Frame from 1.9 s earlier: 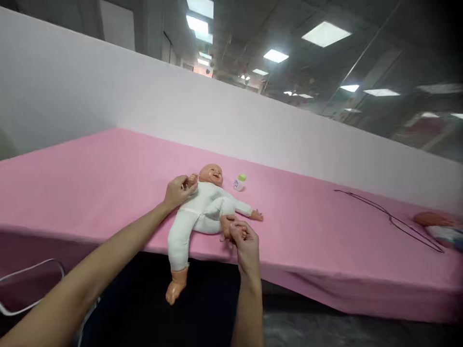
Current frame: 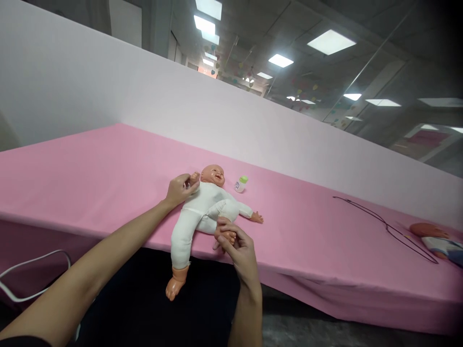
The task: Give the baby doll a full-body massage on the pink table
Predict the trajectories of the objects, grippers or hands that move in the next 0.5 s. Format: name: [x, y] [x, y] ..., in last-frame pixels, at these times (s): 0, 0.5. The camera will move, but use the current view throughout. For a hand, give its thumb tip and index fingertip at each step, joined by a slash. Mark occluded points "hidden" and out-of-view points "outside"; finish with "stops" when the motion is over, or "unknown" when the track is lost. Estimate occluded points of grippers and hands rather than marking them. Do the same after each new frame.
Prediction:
left hand: [197, 182]/[189, 186] [172, 174]/[158, 162]
right hand: [217, 236]/[218, 231] [212, 337]/[191, 294]

